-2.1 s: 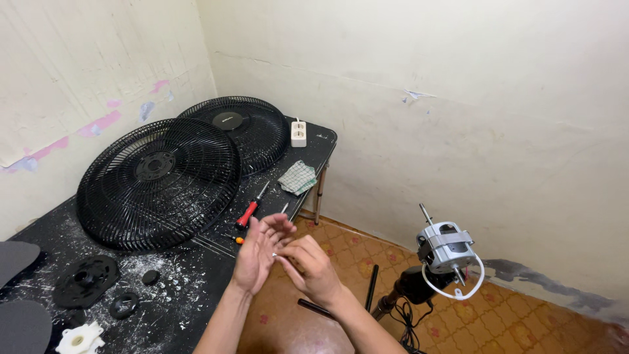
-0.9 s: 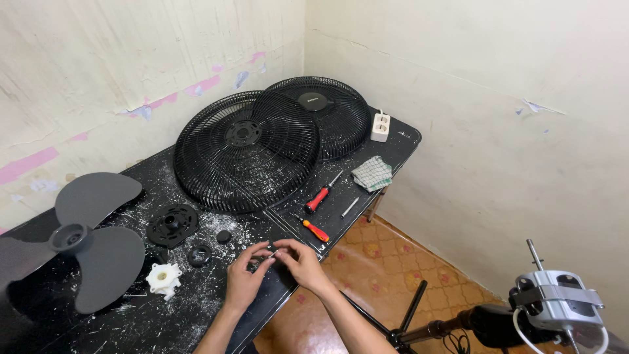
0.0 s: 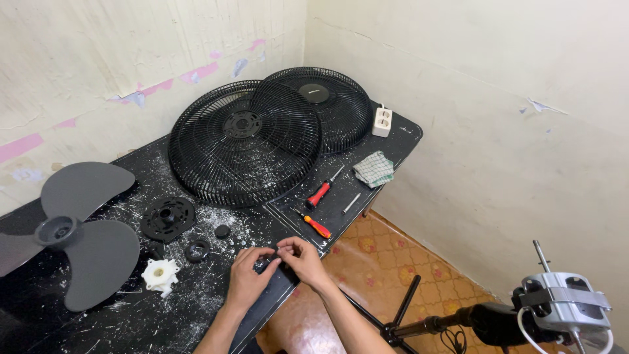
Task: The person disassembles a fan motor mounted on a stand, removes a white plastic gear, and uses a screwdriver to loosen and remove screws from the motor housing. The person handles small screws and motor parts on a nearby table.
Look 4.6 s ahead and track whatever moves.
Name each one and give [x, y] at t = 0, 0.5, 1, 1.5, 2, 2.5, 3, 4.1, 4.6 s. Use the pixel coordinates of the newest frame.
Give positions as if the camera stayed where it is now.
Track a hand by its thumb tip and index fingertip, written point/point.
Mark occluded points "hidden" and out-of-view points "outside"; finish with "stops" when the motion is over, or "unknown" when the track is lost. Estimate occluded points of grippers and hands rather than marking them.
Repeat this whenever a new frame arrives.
orange and red screwdriver: [316, 226] [316, 226] [316, 226] [316, 226] [316, 226] [316, 226] [314, 226] outside [530, 347]
silver fan motor: [562, 303] [562, 303] [562, 303] [562, 303] [562, 303] [562, 303] [562, 303] [562, 303] [541, 295]
left hand: [276, 262]/[271, 253] [245, 248]/[245, 241] [241, 268]/[243, 262] [239, 267]/[241, 261] [263, 265]/[258, 261] [348, 259]/[351, 253] [306, 227]/[313, 218] outside [500, 308]/[502, 284]
right hand: [280, 252]/[278, 247] [279, 244]/[274, 238] [276, 245]/[266, 242] [279, 245]/[268, 235] [340, 255]/[336, 246] [460, 317]/[458, 305] [541, 346]/[545, 336] outside outside/[517, 353]

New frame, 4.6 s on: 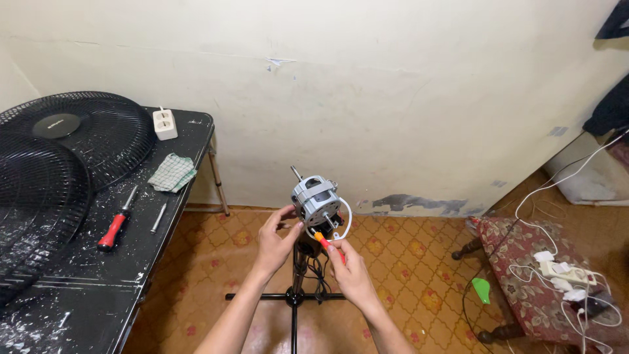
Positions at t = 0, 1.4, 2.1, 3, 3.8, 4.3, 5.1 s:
orange and red screwdriver: [321, 239] [336, 234] [350, 223] [340, 220] [345, 223] [340, 230] [341, 229]
left hand: [300, 225]/[294, 207] [309, 226]/[301, 213] [315, 217]/[304, 212] stops
right hand: [330, 248]/[326, 249] [345, 236]/[348, 229] [347, 227]/[352, 219] [342, 226]/[344, 218] [371, 215]/[364, 208] [350, 220]/[343, 241] [339, 234]/[345, 225]

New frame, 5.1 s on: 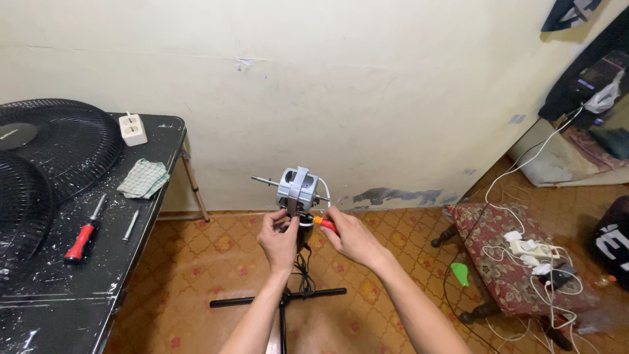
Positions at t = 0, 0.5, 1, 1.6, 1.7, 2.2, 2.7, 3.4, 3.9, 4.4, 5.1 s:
right hand: [322, 228]/[328, 219] [317, 230]/[322, 220] [318, 228]/[324, 219] [320, 225]/[325, 220] [320, 224]/[325, 219] [319, 224]/[323, 217] [317, 225]/[322, 217] [312, 227]/[314, 214] [311, 229]/[310, 216] [306, 218]/[303, 219] [306, 207]/[307, 212]

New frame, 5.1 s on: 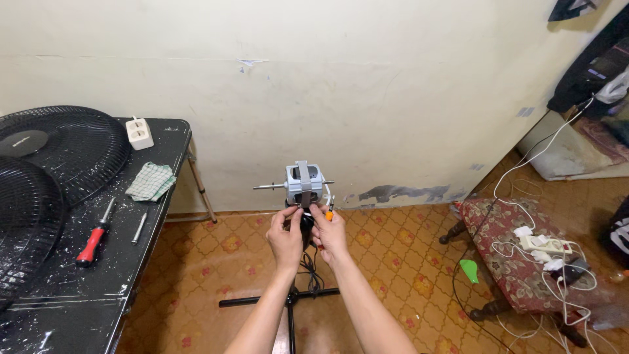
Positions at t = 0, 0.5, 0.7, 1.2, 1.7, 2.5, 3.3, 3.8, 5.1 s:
orange and red screwdriver: [329, 214] [327, 211] [328, 210] [326, 208] [326, 208] [327, 207] [327, 206] [326, 206] [306, 259]
silver fan motor: [304, 183] [301, 183] [301, 183] [298, 183] [299, 184] [299, 183] [298, 183] [298, 183] [297, 195]
left hand: [298, 211]/[295, 209] [298, 211]/[293, 208] [297, 211]/[295, 208] [293, 209]/[294, 207] [291, 210]/[293, 207] [291, 209]/[294, 207] [286, 207]/[295, 206] [292, 209]/[296, 208] [254, 227]/[286, 216]
right hand: [313, 206]/[314, 210] [312, 204]/[315, 212] [313, 203]/[317, 213] [310, 204]/[309, 208] [309, 205]/[308, 209] [310, 204]/[310, 210] [313, 203]/[310, 209] [311, 204]/[309, 208] [290, 261]/[290, 249]

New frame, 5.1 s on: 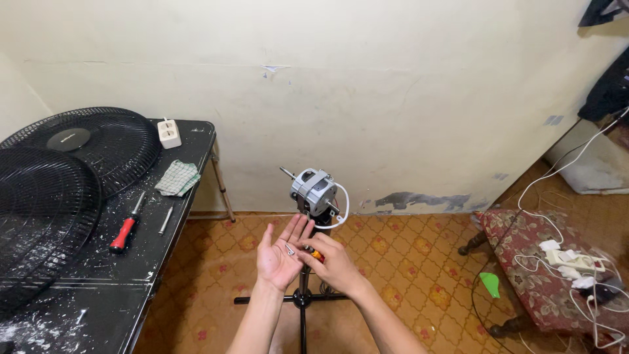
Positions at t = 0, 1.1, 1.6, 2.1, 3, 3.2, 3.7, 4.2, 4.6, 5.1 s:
orange and red screwdriver: [316, 255] [158, 254] [122, 268] stops
small silver screw: [289, 250] [77, 341] [92, 345] [92, 344] [182, 249] [205, 242] [234, 236] [244, 242] [246, 240] hidden
small silver nut: [288, 255] [79, 345] [94, 350] [94, 349] [184, 254] [208, 247] [231, 244] [245, 245] [241, 248] [241, 255]
left hand: [269, 223]/[299, 214] [34, 326]/[81, 294] [48, 333]/[101, 301] [45, 333]/[97, 299] [126, 240]/[184, 207] [152, 231]/[208, 202] [189, 222]/[234, 196] [208, 218]/[245, 194] [206, 214]/[246, 191] [209, 216]/[251, 196]
right hand: [301, 256]/[302, 245] [156, 257]/[154, 249] [125, 271]/[123, 263] [128, 268]/[124, 251] [189, 255]/[185, 244] [206, 253]/[206, 240] [239, 239]/[243, 233] [249, 245]/[251, 238] [252, 245]/[253, 236] [249, 258]/[242, 247]

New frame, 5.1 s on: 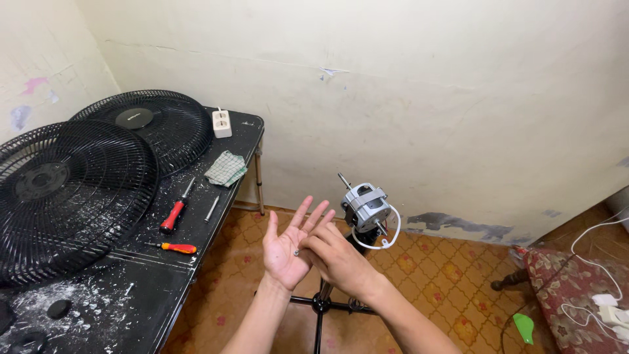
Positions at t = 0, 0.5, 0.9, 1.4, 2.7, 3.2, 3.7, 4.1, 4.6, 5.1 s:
small silver screw: hidden hidden hidden hidden hidden [368, 238] [369, 236] [364, 233] [351, 248] [337, 264]
small silver nut: [296, 254] [293, 256] hidden hidden hidden [359, 234] [360, 234] hidden hidden hidden
left hand: [270, 210]/[312, 196] [270, 211]/[313, 201] [281, 210]/[321, 202] [324, 209]/[351, 212] [362, 237]/[366, 232] [355, 235]/[357, 230] [355, 237]/[355, 232] [352, 229]/[351, 221] [348, 229]/[359, 213] [303, 215]/[355, 191]
right hand: [306, 258]/[302, 246] [301, 263]/[297, 248] [304, 262]/[301, 247] [337, 259]/[337, 248] [374, 248]/[378, 239] [371, 244]/[373, 236] [374, 239]/[377, 236] [366, 238]/[371, 236] [359, 243]/[361, 240] [340, 269]/[346, 266]

